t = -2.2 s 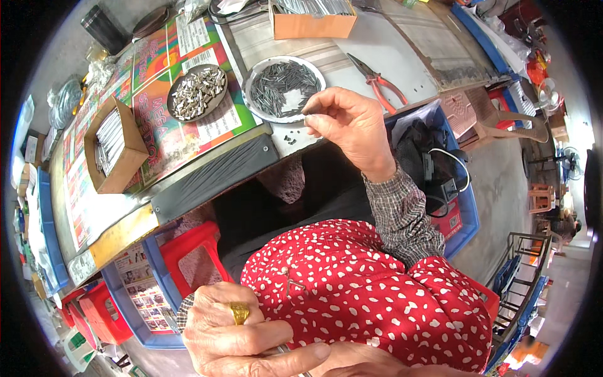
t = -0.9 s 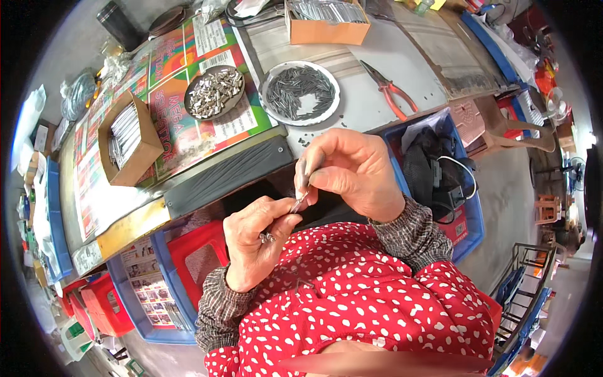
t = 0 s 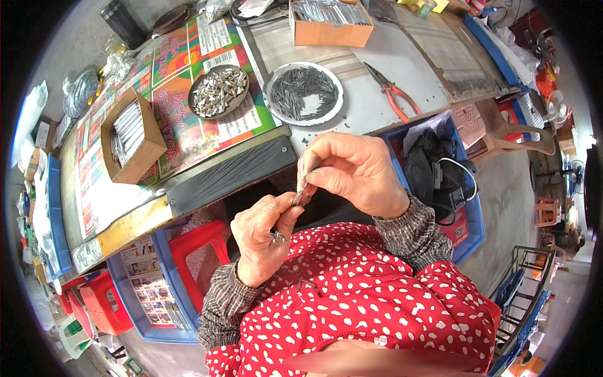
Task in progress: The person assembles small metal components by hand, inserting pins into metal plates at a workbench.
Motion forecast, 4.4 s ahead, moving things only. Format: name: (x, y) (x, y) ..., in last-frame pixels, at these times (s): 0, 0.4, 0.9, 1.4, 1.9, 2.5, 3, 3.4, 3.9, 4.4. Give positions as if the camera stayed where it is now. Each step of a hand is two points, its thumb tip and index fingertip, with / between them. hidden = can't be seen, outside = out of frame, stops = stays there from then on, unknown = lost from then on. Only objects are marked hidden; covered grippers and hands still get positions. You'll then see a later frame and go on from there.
bunch of slim silver metal rods: (289, 214) (283, 206) (254, 200) (239, 204) (239, 204) (249, 203) (270, 203) (275, 204) stops
thin dark pin: (304, 187) (297, 181) (262, 170) (245, 175) (246, 174) (257, 174) (282, 174) (288, 176) hidden hidden
small silver metal cap: hidden hidden hidden hidden hidden (256, 143) (285, 163) (290, 168) (287, 193) (287, 191)
left hand: (299, 206)/(295, 198) (289, 199)/(289, 191) (264, 196)/(260, 189) (246, 198)/(247, 193) (248, 200)/(246, 193) (259, 200)/(256, 194) (280, 201)/(276, 194) (285, 202)/(282, 194) (292, 203)/(293, 197) (293, 201)/(287, 193)
right hand: (309, 174)/(306, 171) (305, 170)/(300, 165) (251, 124)/(248, 113) (235, 115)/(227, 106) (236, 111)/(232, 101) (258, 149)/(256, 142) (286, 164)/(281, 154) (293, 169)/(287, 160) (293, 178)/(283, 172) (284, 179)/(292, 178)

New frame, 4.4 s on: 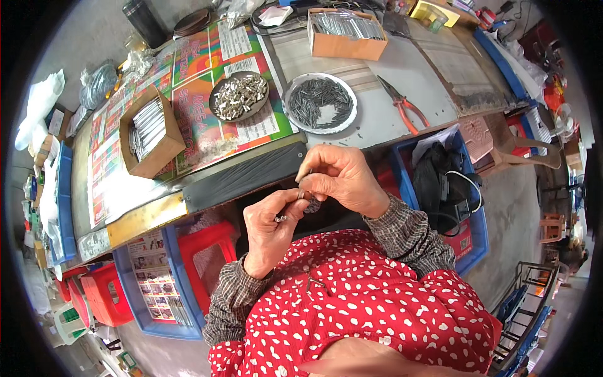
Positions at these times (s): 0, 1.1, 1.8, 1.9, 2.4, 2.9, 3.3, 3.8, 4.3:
bunch of slim silver metal rods: (291, 206) (295, 206) (292, 201) (291, 201) (290, 201) (290, 199) (291, 198) (291, 200) (260, 189)
thin dark pin: hidden hidden hidden hidden hidden hidden (303, 170) (305, 174) (254, 168)
small silver metal cap: (301, 193) (306, 196) hidden hidden hidden hidden (301, 181) (302, 183) (256, 176)
left hand: (306, 204)/(301, 196) (309, 203)/(306, 200) (301, 191)/(295, 188) (303, 195)/(296, 191) (305, 196)/(298, 190) (303, 194)/(297, 190) (304, 197)/(302, 194) (303, 199)/(301, 196) (271, 187)/(287, 192)
right hand: (301, 181)/(308, 181) (303, 185)/(310, 184) (292, 171)/(306, 174) (296, 175)/(309, 176) (294, 175)/(306, 174) (293, 175)/(301, 173) (306, 167)/(305, 165) (309, 166)/(309, 167) (365, 138)/(365, 131)

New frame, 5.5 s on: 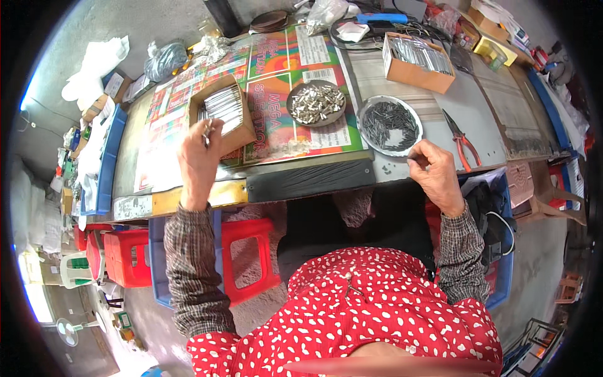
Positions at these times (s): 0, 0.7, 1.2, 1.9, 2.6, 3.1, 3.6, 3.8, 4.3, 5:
bunch of slim silver metal rods: (207, 134) hidden hidden hidden hidden (207, 106) (303, 288) (296, 317) (310, 325) (319, 328)
left hand: (219, 127)/(218, 123) (223, 121)/(220, 115) (221, 123)/(220, 117) (222, 122)/(216, 116) (222, 122)/(216, 116) (213, 113)/(210, 105) (315, 268)/(321, 260) (324, 324)/(336, 318) (335, 339)/(346, 325) (336, 337)/(353, 329)
right hand: (412, 162)/(415, 156) (403, 158)/(396, 150) (398, 155)/(395, 150) (397, 155)/(395, 154) (395, 159)/(393, 159) (400, 161)/(398, 161) (394, 163)/(391, 162) (394, 169)/(392, 167) stops

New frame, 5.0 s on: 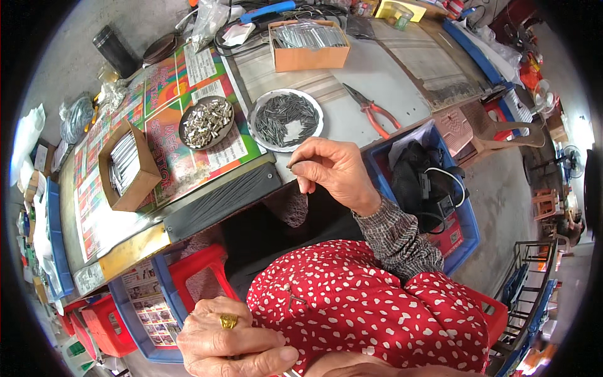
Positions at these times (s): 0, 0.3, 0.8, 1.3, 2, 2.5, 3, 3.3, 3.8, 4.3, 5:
bunch of slim silver metal rods: (254, 357) (260, 357) (262, 354) (264, 355) (270, 239) (271, 238) (271, 231) (272, 228) (256, 226) (245, 226) (243, 224)
thin dark pin: (290, 166) (290, 165) (290, 166) (290, 167) (298, 204) (293, 209) (290, 202) (290, 202) (274, 192) (259, 193) (256, 192)
left hand: (280, 360)/(285, 353) (281, 361)/(290, 356) (284, 358)/(294, 353) (283, 360)/(296, 356) (275, 235)/(276, 227) (280, 234)/(277, 227) (280, 229)/(277, 221) (279, 223)/(277, 217) (267, 221)/(264, 214) (252, 223)/(251, 218) (249, 221)/(250, 217)
right hand: (295, 166)/(290, 165) (293, 166)/(289, 165) (295, 168)/(291, 166) (295, 169)/(291, 167) (304, 191)/(295, 191) (300, 194)/(295, 199) (295, 195)/(290, 191) (294, 201)/(293, 195) (293, 141)/(291, 136) (237, 130)/(230, 114) (232, 133)/(227, 126)

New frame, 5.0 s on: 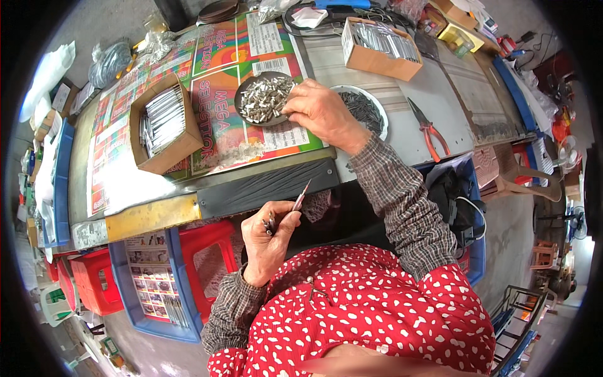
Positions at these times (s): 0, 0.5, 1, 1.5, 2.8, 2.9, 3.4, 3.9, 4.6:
bunch of slim silver metal rods: (286, 214) (284, 217) (300, 224) (305, 223) (311, 223) (309, 222) (308, 220) stops
thin dark pin: (308, 184) (305, 184) (324, 189) (332, 191) hidden hidden hidden hidden hidden
small silver metal cap: hidden (298, 139) (332, 183) (343, 186) (326, 207) stops
left hand: (294, 212)/(295, 207) (295, 214)/(295, 208) (309, 220)/(310, 214) (316, 220)/(316, 215) (316, 215)/(314, 211) (320, 220)/(316, 215) (318, 216)/(311, 212) (318, 213)/(312, 211) (323, 218)/(319, 215)
right hand: (293, 117)/(289, 108) (306, 139)/(303, 131) (340, 186)/(334, 177) (346, 189)/(342, 175) (333, 203)/(336, 200) (333, 200)/(335, 199) (326, 197)/(337, 198) (324, 193)/(335, 197) (329, 196)/(335, 197)

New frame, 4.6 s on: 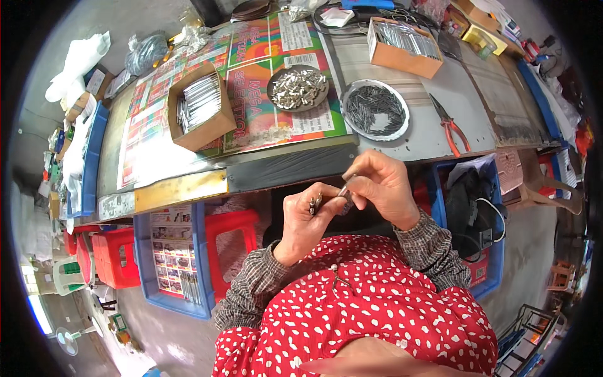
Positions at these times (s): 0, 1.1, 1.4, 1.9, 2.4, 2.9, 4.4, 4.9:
left hand: (342, 201)/(340, 197) (341, 197)/(332, 198) (339, 198)/(337, 196) (339, 202)/(337, 201) (339, 202)/(338, 204) (346, 211)/(342, 211) (342, 201)/(339, 202) unknown
right hand: (348, 176)/(354, 178) (341, 177)/(354, 180) (348, 174)/(351, 173) (354, 171)/(355, 173) (353, 175)/(354, 176) (346, 188)/(357, 191) (356, 172)/(354, 171) (356, 174)/(357, 174)

